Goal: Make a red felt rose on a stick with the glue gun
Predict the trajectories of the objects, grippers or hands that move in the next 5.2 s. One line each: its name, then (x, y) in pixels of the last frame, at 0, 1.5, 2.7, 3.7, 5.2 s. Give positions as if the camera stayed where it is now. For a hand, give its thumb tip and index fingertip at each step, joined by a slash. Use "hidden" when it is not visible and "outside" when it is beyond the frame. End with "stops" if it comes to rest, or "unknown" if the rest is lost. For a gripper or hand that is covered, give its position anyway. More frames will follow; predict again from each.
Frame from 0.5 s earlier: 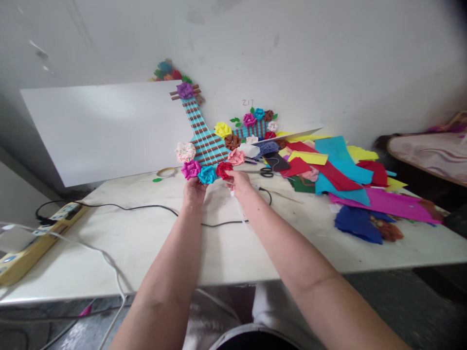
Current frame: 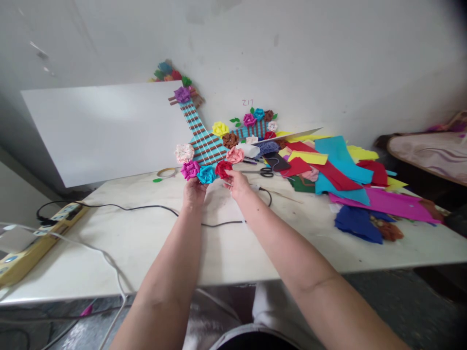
blue guitar-shaped craft with flowers: (206, 145) (208, 146) (208, 145) (190, 143) (196, 146)
red felt rose: (223, 170) (225, 170) (224, 169) (212, 188) (215, 193)
left hand: (198, 177)/(195, 175) (200, 177)/(198, 176) (201, 175)/(199, 171) (191, 172)/(187, 172) (194, 174)/(189, 167)
right hand: (226, 171)/(226, 170) (225, 172)/(228, 171) (225, 171)/(226, 170) (217, 187)/(216, 182) unknown

